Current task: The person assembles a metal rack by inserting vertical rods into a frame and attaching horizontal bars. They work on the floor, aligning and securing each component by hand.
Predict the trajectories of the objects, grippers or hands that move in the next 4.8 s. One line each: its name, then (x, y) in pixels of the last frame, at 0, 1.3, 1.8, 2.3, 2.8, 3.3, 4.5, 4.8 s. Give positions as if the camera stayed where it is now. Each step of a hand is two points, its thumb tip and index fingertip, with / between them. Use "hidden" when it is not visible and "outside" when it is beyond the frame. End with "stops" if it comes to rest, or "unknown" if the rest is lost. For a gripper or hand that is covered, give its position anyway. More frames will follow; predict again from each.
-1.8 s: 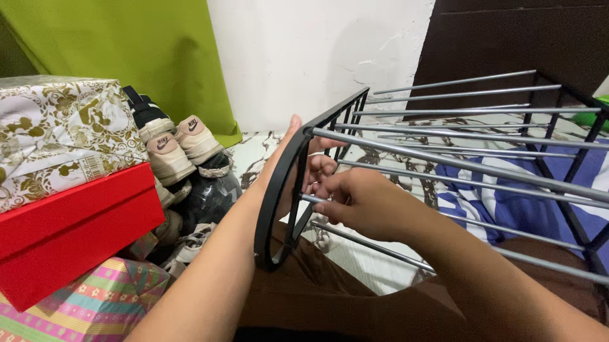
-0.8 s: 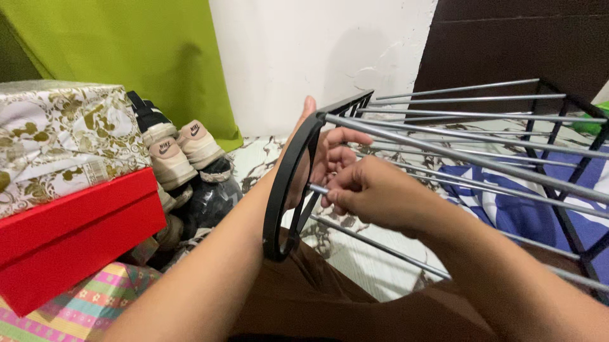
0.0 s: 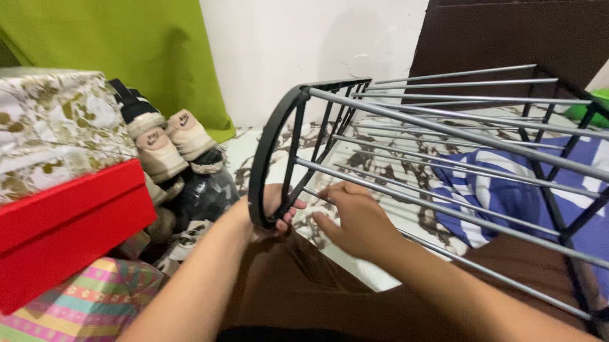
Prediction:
black shoe rack with silver rods: (442, 147) (446, 153) (445, 153) (438, 153) (426, 150) (425, 152) (439, 177) (449, 163)
left hand: (289, 193)/(299, 208) (302, 196)/(311, 214) (307, 199)/(313, 214) (303, 192)/(305, 205) (303, 191)/(309, 206) (306, 196)/(308, 210) (320, 116)/(330, 142) (336, 110)/(343, 124)
right hand: (313, 216)/(319, 197) (318, 233)/(317, 237) (322, 230)/(320, 236) (323, 233)/(330, 247) (332, 243)/(340, 256) (331, 242)/(338, 253) (396, 152)/(381, 151) (366, 119)/(363, 115)

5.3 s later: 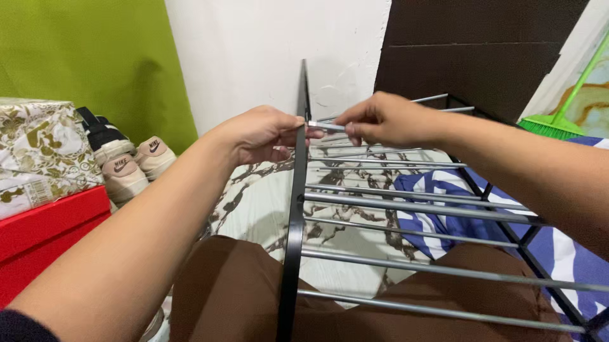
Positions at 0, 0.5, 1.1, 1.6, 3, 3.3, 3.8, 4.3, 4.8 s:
left hand: (302, 120)/(309, 132) (300, 118)/(315, 133) (293, 105)/(314, 128) (305, 115)/(330, 134) (306, 204)/(308, 199) (307, 200)/(308, 195) (314, 209)/(310, 200) (309, 210)/(306, 197) (307, 211)/(312, 200)
right hand: (345, 135)/(331, 135) (343, 136)/(329, 132) (342, 135)/(328, 131) (339, 142)/(327, 140) (354, 225)/(350, 218) (321, 208)/(320, 198) (331, 205)/(325, 203) (334, 210)/(327, 208) (333, 211)/(329, 212)

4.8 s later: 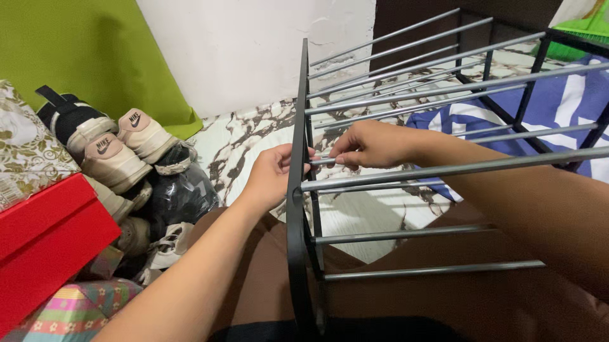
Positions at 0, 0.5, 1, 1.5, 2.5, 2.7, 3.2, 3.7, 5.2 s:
black shoe rack with silver rods: (419, 131) (421, 131) (402, 138) (405, 142) (423, 129) (417, 124) (427, 119) (428, 115) (402, 136)
left hand: (309, 167)/(313, 154) (307, 166)/(313, 156) (314, 119)/(337, 137) (321, 114)/(333, 123) (316, 151)/(323, 166) (316, 149)/(326, 157) (323, 140)/(321, 154) (324, 140)/(325, 152) (283, 167)/(311, 188)
right hand: (337, 164)/(334, 165) (333, 162)/(329, 163) (329, 166)/(352, 178) (333, 164)/(352, 175) (323, 205)/(320, 190) (316, 194)/(317, 187) (310, 187)/(309, 179) (318, 193)/(317, 184) (305, 218)/(307, 219)

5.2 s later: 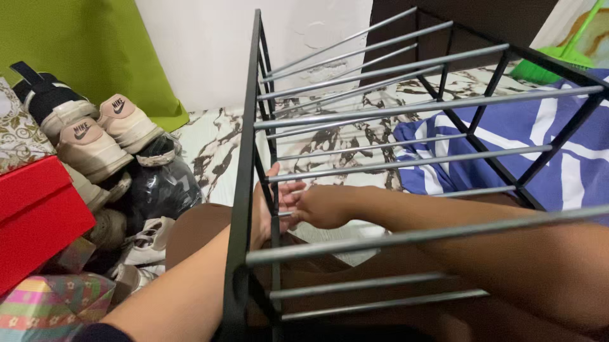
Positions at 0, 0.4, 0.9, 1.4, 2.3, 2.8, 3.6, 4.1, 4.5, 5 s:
black shoe rack with silver rods: (390, 143) (396, 143) (398, 137) (388, 127) (423, 61) outside outside outside outside outside
left hand: (272, 164)/(298, 187) (281, 170)/(289, 182) (285, 163)/(288, 174) (281, 148)/(285, 156) (275, 38)/(274, 73) (271, 32)/(267, 56) outside outside outside outside
right hand: (290, 215)/(292, 217) (294, 215)/(317, 220) (377, 212)/(379, 205) (545, 109)/(474, 112) (347, 17)/outside (327, 32)/outside outside outside outside outside

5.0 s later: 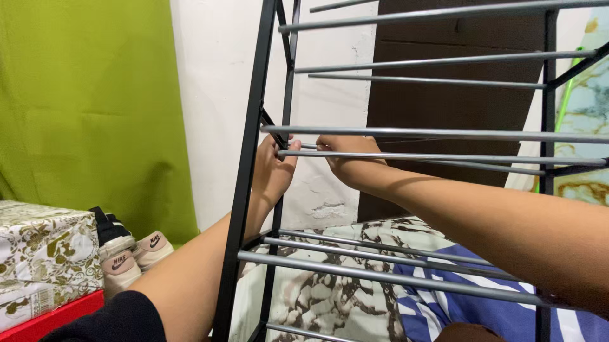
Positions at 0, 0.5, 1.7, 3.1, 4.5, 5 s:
black shoe rack with silver rods: (414, 166) (413, 168) (412, 169) (412, 166) (404, 178) (410, 172)
left hand: (297, 144)/(290, 141) (299, 145)/(291, 139) (294, 145)/(292, 139) (297, 152)/(292, 137) (292, 170)/(285, 163) (294, 158)/(283, 145)
right hand: (319, 148)/(319, 148) (319, 149)/(320, 151) (326, 154)/(323, 157) (321, 153)/(320, 156) (317, 223)/(303, 193) (312, 173)/(300, 155)

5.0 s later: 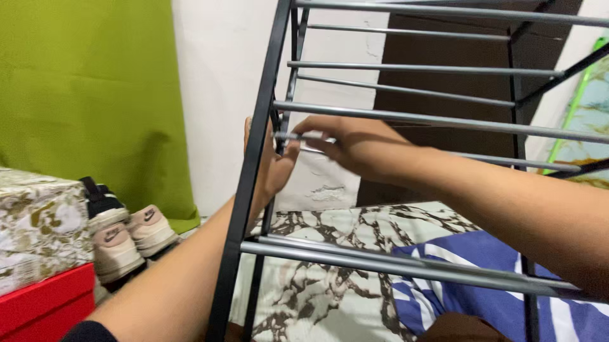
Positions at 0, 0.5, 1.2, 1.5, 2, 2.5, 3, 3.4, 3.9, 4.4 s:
black shoe rack with silver rods: (409, 152) (405, 150) (405, 152) (402, 152) (402, 153) (406, 153) (409, 154) (416, 155) (406, 156) (411, 125)
left hand: (291, 133)/(280, 119) (277, 128)/(283, 119) (275, 127)/(284, 117) (274, 128)/(285, 117) (273, 130)/(283, 110) (278, 132)/(288, 126) (290, 65)/(297, 116) (283, 65)/(283, 108) (282, 70)/(287, 110) (268, 34)/(294, 73)
right hand: (310, 148)/(297, 129) (311, 139)/(299, 129) (317, 141)/(304, 131) (315, 139)/(303, 132) (316, 138)/(305, 132) (317, 137)/(309, 138) (313, 139)/(324, 152) (315, 136)/(323, 147) (317, 140)/(321, 148) (319, 115)/(322, 124)

